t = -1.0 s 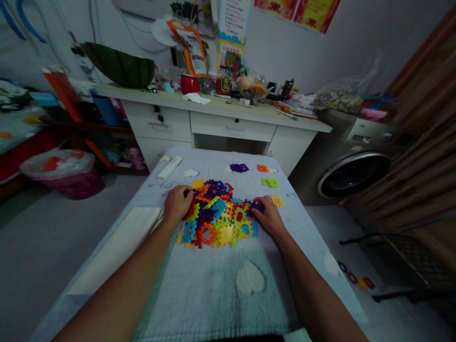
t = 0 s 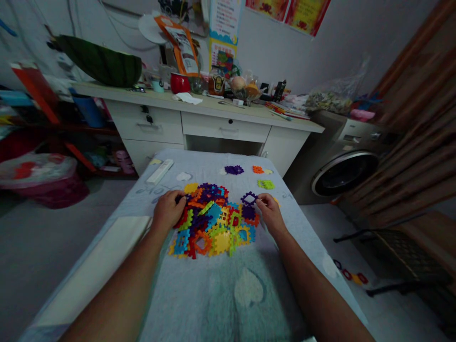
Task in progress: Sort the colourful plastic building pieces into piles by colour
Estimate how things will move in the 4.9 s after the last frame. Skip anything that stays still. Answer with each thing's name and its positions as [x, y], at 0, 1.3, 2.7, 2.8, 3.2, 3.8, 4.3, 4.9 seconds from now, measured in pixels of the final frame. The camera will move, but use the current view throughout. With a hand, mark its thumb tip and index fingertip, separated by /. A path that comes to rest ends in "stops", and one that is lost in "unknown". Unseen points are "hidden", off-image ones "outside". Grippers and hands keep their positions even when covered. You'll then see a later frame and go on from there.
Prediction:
solid purple gear piece: [249, 212] [249, 212] [227, 167] stops
yellow gear piece: hidden hidden hidden hidden [236, 205] [244, 209] [246, 200] [249, 200]

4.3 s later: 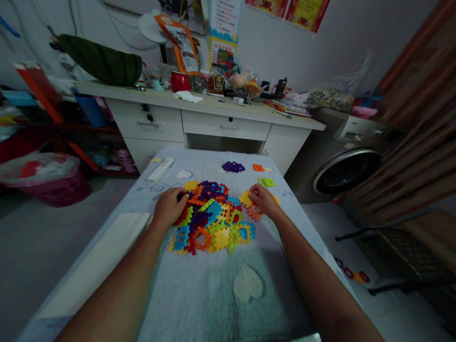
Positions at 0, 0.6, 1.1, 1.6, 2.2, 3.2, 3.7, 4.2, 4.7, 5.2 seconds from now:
yellow gear piece: [246, 198] [249, 197] [278, 196] [275, 199] stops
orange square piece: [254, 212] [254, 212] [254, 212] [254, 212] [254, 212] [258, 207] [264, 171] [259, 167] stops
right hand: [249, 196]/[250, 195] [254, 195]/[252, 194] [282, 195]/[280, 192] [276, 204]/[277, 193] [260, 206]/[256, 198] [257, 214]/[255, 202] [262, 175]/[266, 173] [264, 165]/[266, 167] [232, 187]/[232, 185] [224, 204]/[214, 197]

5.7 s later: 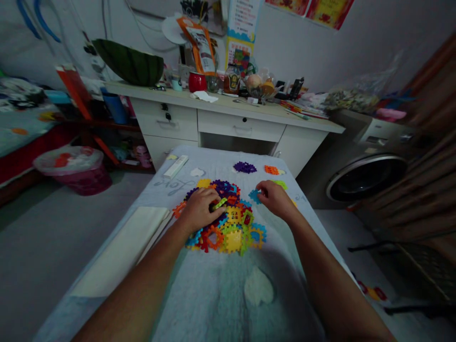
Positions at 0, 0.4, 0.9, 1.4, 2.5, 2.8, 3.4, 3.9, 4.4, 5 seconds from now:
blue square piece: [255, 196] [273, 226] [293, 225] stops
red square window piece: hidden [247, 218] [247, 218] [247, 218] [247, 218] [247, 218] [250, 217] [248, 217] [256, 214] [261, 214]
left hand: [223, 207]/[220, 204] [224, 205]/[219, 206] [213, 195]/[214, 187] [202, 205]/[199, 198] [202, 209]/[199, 203] [203, 211]/[201, 204] [203, 211]/[201, 204] stops
right hand: [260, 197]/[256, 194] [274, 234]/[271, 222] [297, 233]/[289, 218] [301, 235]/[293, 221] [260, 221]/[255, 213] [253, 226]/[250, 216] [258, 222]/[253, 217] [255, 220]/[252, 220] [261, 215]/[258, 209] [266, 218]/[263, 208]

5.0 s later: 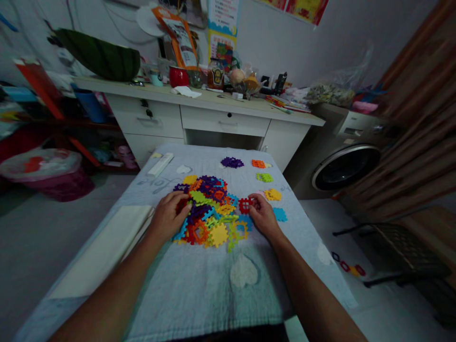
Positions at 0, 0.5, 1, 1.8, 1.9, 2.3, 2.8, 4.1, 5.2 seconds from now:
red square window piece: [246, 205] [275, 225] [285, 235] stops
right hand: [251, 208]/[247, 199] [281, 225]/[274, 219] [287, 219]/[286, 213] [263, 180]/[268, 171] [260, 177]/[268, 169] [254, 169]/[257, 170] [259, 179]/[261, 168] [266, 181]/[262, 171] [273, 195]/[268, 183]

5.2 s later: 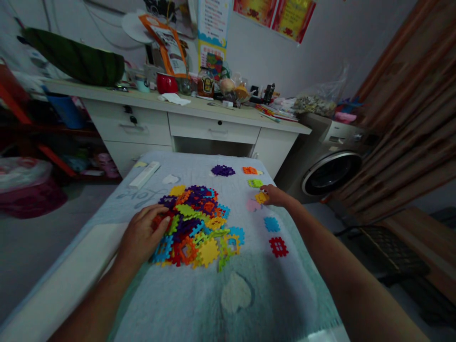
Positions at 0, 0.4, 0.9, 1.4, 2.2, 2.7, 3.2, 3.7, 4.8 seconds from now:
red square window piece: [278, 247] [278, 247] [278, 247] [278, 247] [278, 247] [282, 238] stops
blue gear piece: [237, 237] [237, 237] [237, 237] [237, 237] [237, 237] [237, 237] [237, 237] [250, 219] [271, 216]
right hand: [265, 204]/[259, 191] [267, 203]/[259, 193] [267, 205]/[257, 192] [268, 212]/[262, 197] [271, 226]/[270, 210] [279, 246]/[277, 235] [251, 245]/[242, 230] [258, 229]/[252, 214] [234, 227]/[226, 212]

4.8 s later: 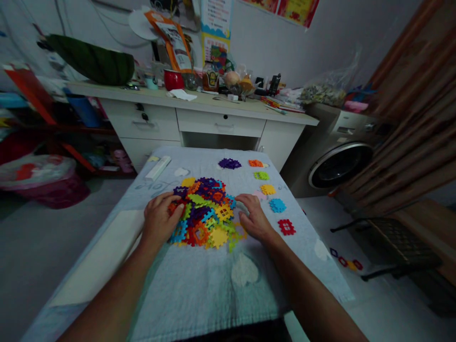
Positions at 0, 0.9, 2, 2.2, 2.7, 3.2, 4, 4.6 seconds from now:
yellow square window piece: [224, 212] [243, 207] [268, 189] stops
blue open frame piece: [231, 201] [231, 201] [231, 201] [231, 201] [231, 201] [231, 201] [269, 197] [269, 205]
right hand: [241, 214]/[234, 200] [245, 208]/[245, 199] [276, 193]/[269, 184] [276, 191]/[269, 182] [268, 192]/[267, 183] [262, 191]/[266, 180] [276, 197]/[273, 195] [277, 209]/[270, 206]

